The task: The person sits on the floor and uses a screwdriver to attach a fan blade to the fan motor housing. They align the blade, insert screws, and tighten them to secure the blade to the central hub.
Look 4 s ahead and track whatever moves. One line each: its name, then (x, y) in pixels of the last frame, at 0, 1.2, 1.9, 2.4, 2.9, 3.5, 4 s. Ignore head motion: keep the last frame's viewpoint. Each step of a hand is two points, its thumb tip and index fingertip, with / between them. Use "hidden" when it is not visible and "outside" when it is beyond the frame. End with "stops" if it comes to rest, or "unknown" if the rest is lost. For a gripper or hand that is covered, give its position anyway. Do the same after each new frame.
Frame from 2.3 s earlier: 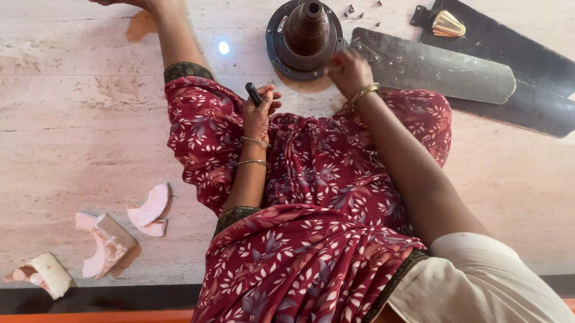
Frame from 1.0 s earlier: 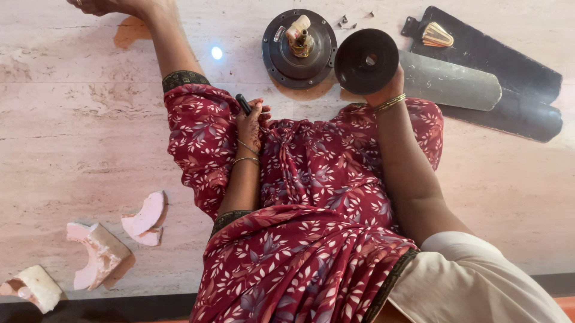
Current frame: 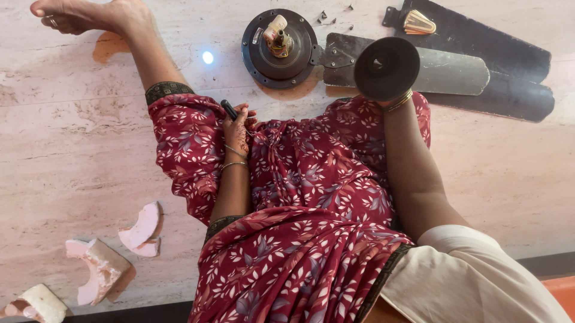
dark brown cone-shaped fan canopy: (386, 69) (283, 39) (275, 37) stops
dark-handled screwdriver: (233, 113) (236, 115) (251, 119) (242, 119) stops
left hand: (245, 109)/(246, 105) (245, 106)/(248, 103) (253, 107)/(266, 107) (245, 109)/(255, 111) stops
right hand: (389, 62)/(379, 49) (294, 37)/(299, 18) (295, 115)/(294, 107) (369, 41)/(370, 37) (355, 23)/(360, 18) (368, 17)/(367, 15) (312, 69)/(309, 68)

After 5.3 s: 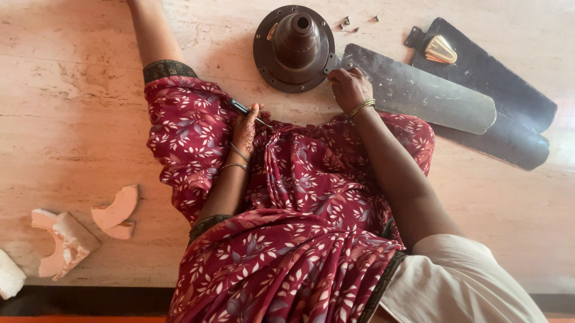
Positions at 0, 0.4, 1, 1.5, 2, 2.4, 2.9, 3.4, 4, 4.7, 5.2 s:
dark-handled screwdriver: (248, 112) (248, 111) (248, 111) (247, 110) (247, 110) (248, 112) (247, 107) (259, 91) stops
left hand: (254, 106)/(263, 108) (255, 105)/(263, 108) (256, 105)/(263, 107) (255, 104)/(263, 107) (256, 105)/(263, 108) (256, 106)/(264, 109) (256, 100)/(263, 102) (270, 84)/(278, 84) (270, 87)/(277, 87) stops
right hand: (332, 82)/(331, 77) (335, 71)/(335, 68) (333, 70)/(335, 68) (333, 67)/(333, 62) (329, 72)/(328, 67) (327, 74)/(327, 67) (326, 74)/(327, 67) (325, 71)/(324, 63) stops

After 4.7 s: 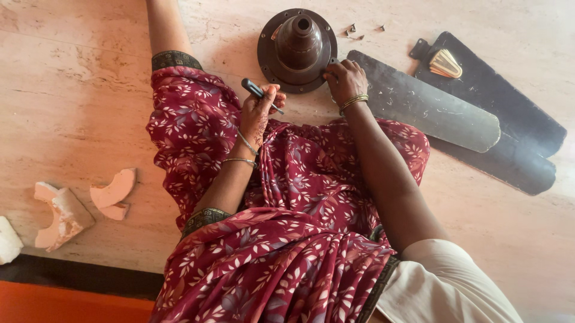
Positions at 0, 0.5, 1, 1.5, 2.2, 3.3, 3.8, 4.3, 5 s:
dark-handled screwdriver: (260, 93) (260, 94) (260, 94) (259, 94) (259, 94) (272, 99) (310, 91) (328, 84) (322, 84)
grey scratched fan blade: (419, 102) (419, 103) (419, 102) (418, 102) (418, 101) (419, 102) (421, 98) (426, 94) (427, 92)
left hand: (271, 87)/(278, 88) (270, 87)/(277, 88) (270, 87)/(277, 88) (270, 87)/(277, 89) (269, 88)/(275, 89) (284, 94)/(288, 96) (321, 91)/(323, 89) (339, 83)/(337, 85) (336, 84)/(334, 83)
right hand: (325, 76)/(328, 70) (324, 75)/(326, 72) (325, 73)/(326, 70) (326, 72)/(326, 69) (327, 74)/(326, 67) (331, 72)/(331, 65) (334, 70)/(334, 61) (337, 67)/(338, 57) (331, 65)/(332, 58)

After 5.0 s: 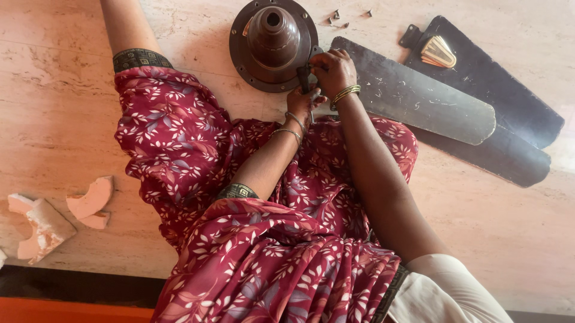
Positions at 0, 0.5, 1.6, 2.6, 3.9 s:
dark-handled screwdriver: (305, 87) (305, 87) (306, 87) (295, 99) (348, 61)
left hand: (319, 87)/(318, 86) (319, 89)/(316, 87) (320, 91)/(317, 86) (308, 104)/(307, 99) (287, 115)/(285, 109)
right hand: (314, 69)/(313, 62) (314, 69)/(314, 62) (312, 69)/(312, 63) (312, 86)/(315, 72) (352, 60)/(366, 52)

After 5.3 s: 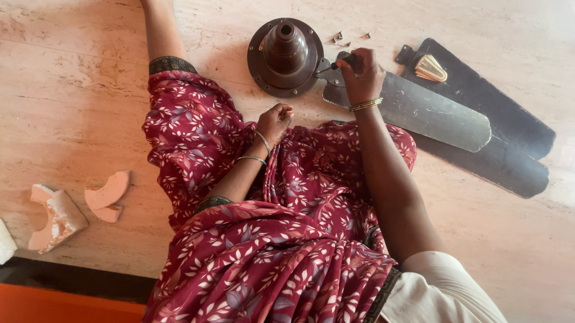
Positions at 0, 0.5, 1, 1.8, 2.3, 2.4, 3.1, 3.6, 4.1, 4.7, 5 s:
dark-handled screwdriver: (340, 65) (330, 58) (326, 55) (311, 61) (309, 60) (308, 59) (323, 53) (333, 67) (345, 55) (340, 58) (337, 59)
left hand: (292, 114)/(291, 109) (322, 65)/(323, 55) (323, 50)/(326, 43) (311, 54)/(312, 40) (309, 54)/(309, 41) (309, 54)/(309, 41) (321, 54)/(327, 43) (332, 60)/(340, 45) (308, 69)/(308, 58) (296, 77)/(296, 67) (296, 78)/(296, 68)
right hand: (339, 61)/(355, 54) (327, 59)/(338, 46) (330, 61)/(333, 49) (315, 72)/(317, 67) (314, 78)/(318, 64) (316, 77)/(317, 65) (341, 62)/(339, 51) (326, 70)/(325, 69) (331, 59)/(340, 51) (331, 56)/(336, 52) (329, 58)/(334, 54)

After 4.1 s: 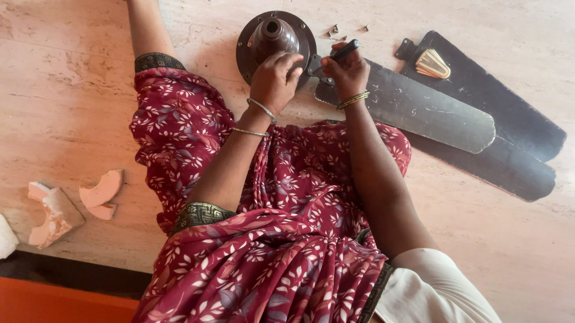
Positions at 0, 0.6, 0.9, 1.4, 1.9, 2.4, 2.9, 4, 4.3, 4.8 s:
dark-handled screwdriver: (340, 54) (335, 56) (331, 58) (328, 57) (329, 58) (326, 57) (326, 57) (325, 57) stops
left hand: (300, 69)/(299, 58) (288, 77)/(288, 67) (288, 78)/(287, 69) (304, 65)/(303, 58) (339, 60)/(326, 47) (331, 48)/(323, 44) (325, 51)/(327, 43) (327, 57)/(328, 44) (318, 54)/(322, 50) (325, 63)/(323, 55)
right hand: (325, 58)/(334, 49) (325, 54)/(331, 50) (323, 56)/(329, 52) (315, 59)/(324, 57) (318, 61)/(325, 59) (323, 61)/(326, 62) (322, 61)/(324, 61) (319, 64)/(320, 61) (322, 63)/(321, 61) (316, 64)/(318, 57)

